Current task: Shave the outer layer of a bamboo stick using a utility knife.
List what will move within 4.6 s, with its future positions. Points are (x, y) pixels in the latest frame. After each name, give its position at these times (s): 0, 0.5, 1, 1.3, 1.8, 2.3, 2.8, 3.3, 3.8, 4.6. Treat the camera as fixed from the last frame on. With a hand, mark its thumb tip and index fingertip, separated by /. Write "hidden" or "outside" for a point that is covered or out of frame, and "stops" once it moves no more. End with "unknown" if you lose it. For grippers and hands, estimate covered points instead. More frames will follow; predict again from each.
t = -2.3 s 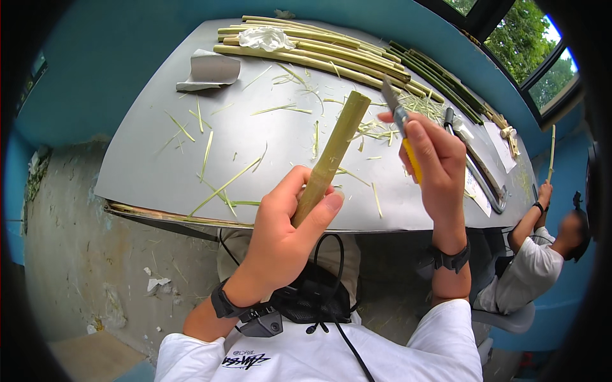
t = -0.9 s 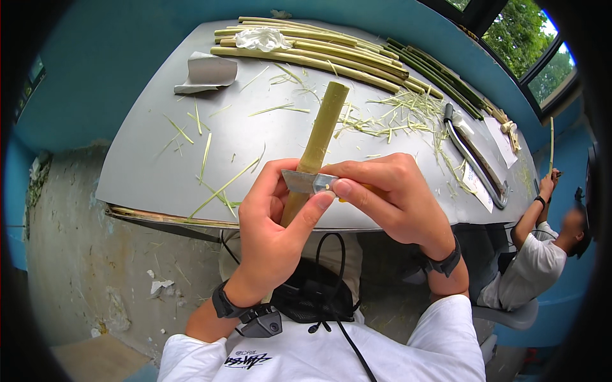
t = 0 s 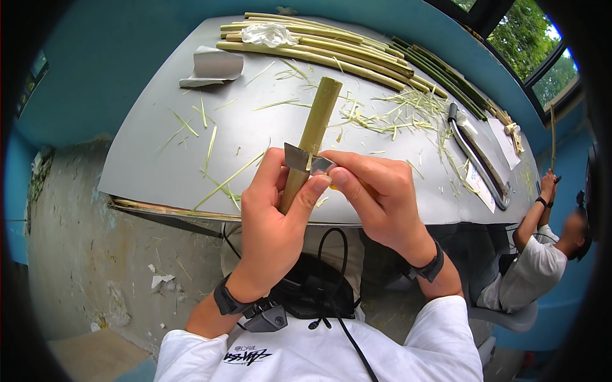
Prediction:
pale green bamboo stick: (309, 145) (305, 165) (308, 161) (305, 163) (307, 163) (310, 159) (313, 158) (311, 159) (304, 161) (292, 164)
yellow utility knife: (327, 168) (378, 141) (382, 130) (426, 127) (377, 137) (338, 180) (332, 178) (329, 181) (322, 185) (376, 133)
left hand: (325, 175)/(308, 172) (322, 198)/(306, 170) (325, 195)/(313, 168) (318, 193)/(309, 164) (321, 194)/(311, 166) (328, 191)/(312, 165) (334, 185)/(312, 167) (332, 190)/(310, 171) (325, 190)/(300, 179) (301, 196)/(290, 169)
right hand: (330, 175)/(324, 159) (382, 142)/(367, 138) (343, 142)/(361, 119) (383, 111)/(395, 112) (354, 153)/(378, 150) (336, 193)/(347, 181) (341, 180)/(340, 182) (340, 183)/(335, 181) (330, 190)/(322, 179) (382, 134)/(371, 147)

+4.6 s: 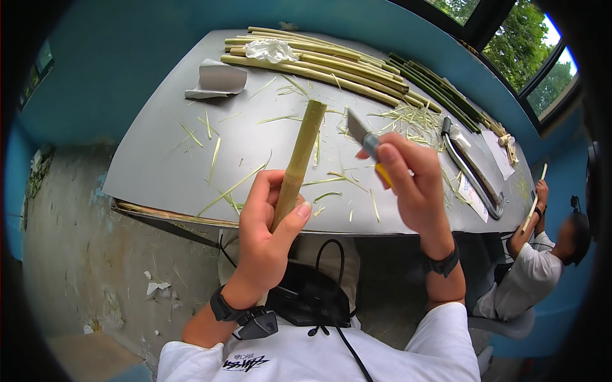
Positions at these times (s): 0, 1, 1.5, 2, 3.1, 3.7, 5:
pale green bamboo stick: (295, 175) (302, 175) (300, 172) (309, 175) (308, 186) (300, 179) (285, 182)
yellow utility knife: (373, 147) (316, 201) (316, 194) (322, 197) (352, 156) (319, 200) (409, 89)
left hand: (302, 204)/(293, 179) (325, 211)/(319, 201) (318, 205)/(311, 208) (321, 211)/(318, 211) (324, 208)/(308, 223) (320, 209)/(309, 205) (300, 191)/(296, 212)
right hand: (378, 148)/(368, 160) (326, 200)/(319, 196) (324, 198)/(313, 187) (328, 196)/(320, 191) (358, 155)/(343, 148) (330, 197)/(321, 193) (417, 82)/(402, 90)

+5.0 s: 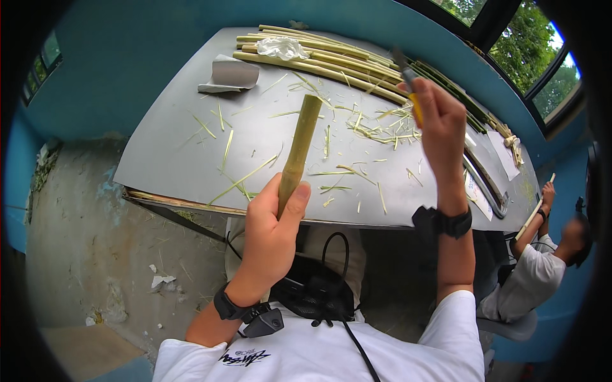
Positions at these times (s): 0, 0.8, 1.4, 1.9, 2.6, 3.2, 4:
pale green bamboo stick: (293, 172) (297, 192) (289, 191) (301, 173) (304, 167) (299, 173) (304, 176)
yellow utility knife: (410, 86) (330, 178) (330, 184) (324, 188) (323, 183) (320, 190) (322, 193)
left hand: (307, 180)/(303, 201) (310, 189)/(310, 193) (310, 193)/(318, 175) (329, 195)/(320, 185) (324, 195)/(317, 192) stops
right hand: (417, 79)/(404, 87) (320, 194)/(336, 186) (333, 195)/(328, 182) (330, 190)/(333, 188) (325, 185)/(321, 185) (324, 189)/(318, 184) (326, 193)/(316, 181)

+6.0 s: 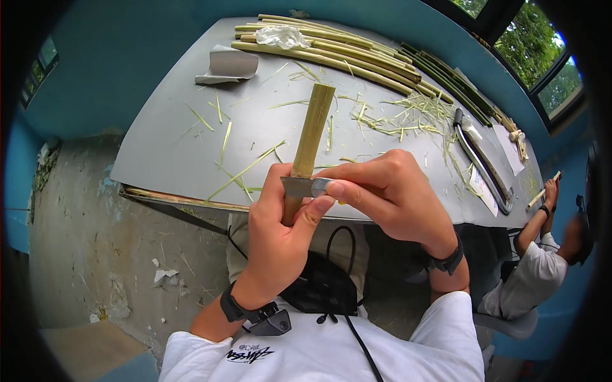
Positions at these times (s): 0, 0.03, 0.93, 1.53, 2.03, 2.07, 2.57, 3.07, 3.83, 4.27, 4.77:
pale green bamboo stick: (301, 169) (302, 169) (295, 172) (302, 164) (306, 166) (306, 166) (304, 170) (294, 173) (298, 178) (285, 169) (273, 181)
yellow utility knife: (324, 187) (325, 187) (399, 114) (323, 182) (322, 183) (321, 184) (318, 188) (328, 180) (318, 197) (398, 127) (401, 134)
left hand: (330, 195)/(309, 178) (330, 195)/(309, 179) (315, 187)/(301, 198) (322, 193)/(312, 178) (325, 191)/(309, 176) (325, 191)/(310, 176) (321, 192)/(309, 178) (319, 187)/(306, 186) (325, 200)/(314, 188) (316, 190)/(297, 189) (282, 248)/(286, 253)
right hand: (334, 186)/(327, 185) (334, 187)/(326, 186) (392, 113)/(375, 116) (331, 183)/(327, 183) (332, 183)/(333, 186) (331, 184)/(332, 187) (328, 188)/(329, 191) (334, 185)/(333, 185) (326, 194)/(321, 191) (397, 122)/(375, 134) (375, 145)/(387, 149)

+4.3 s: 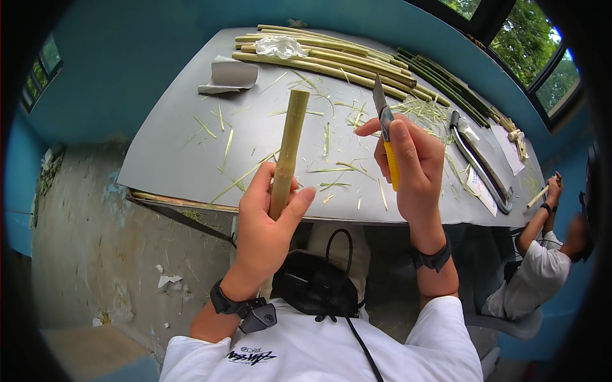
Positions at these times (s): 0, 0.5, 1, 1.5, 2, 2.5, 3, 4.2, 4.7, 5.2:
pale green bamboo stick: (284, 172) (273, 183) (318, 127) (388, 147) (388, 152) (374, 148) (374, 148) (317, 142) (370, 145) (372, 147)
yellow utility knife: (387, 129) (393, 136) (375, 126) (428, 116) (425, 119) (423, 117) (445, 120) (439, 124) (449, 125) (450, 127)
left hand: (312, 191)/(295, 191) (282, 246)/(285, 252) (315, 148)/(335, 135) (360, 216)/(363, 207) (354, 239)/(354, 225) (346, 243)/(333, 220) (313, 254)/(301, 234) (300, 240)/(283, 219) (300, 254)/(290, 235) (294, 249)/(283, 247)
right hand: (386, 124)/(366, 137) (368, 148)/(380, 151) (365, 143)/(371, 140) (411, 102)/(395, 103) (417, 99)/(393, 82) (404, 106)/(401, 84) (417, 101)/(426, 93) (409, 109)/(409, 111) (425, 102)/(426, 97) (429, 103)/(427, 101)

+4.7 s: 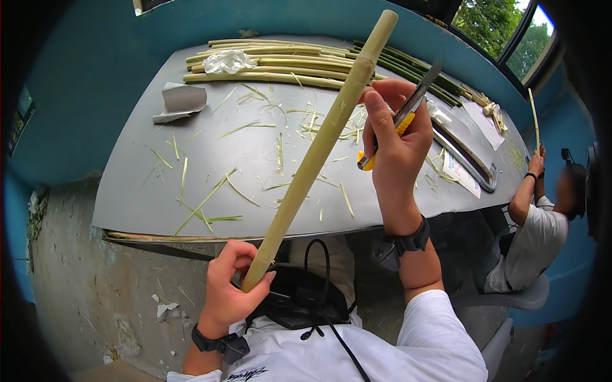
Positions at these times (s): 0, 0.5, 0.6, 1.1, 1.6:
pale green bamboo stick: (318, 153) (321, 154) (319, 155) (234, 168) (268, 189)
yellow utility knife: (404, 115) (407, 116) (405, 116) (397, 117) (330, 223)
left hand: (270, 273)/(256, 257) (265, 269)/(253, 269) (267, 271)/(254, 270) (271, 256)/(251, 259) (291, 246)/(305, 231)
right hand: (372, 94)/(374, 87) (377, 94)/(376, 92) (376, 94)/(374, 93) (362, 103)/(360, 101) (330, 242)/(334, 222)

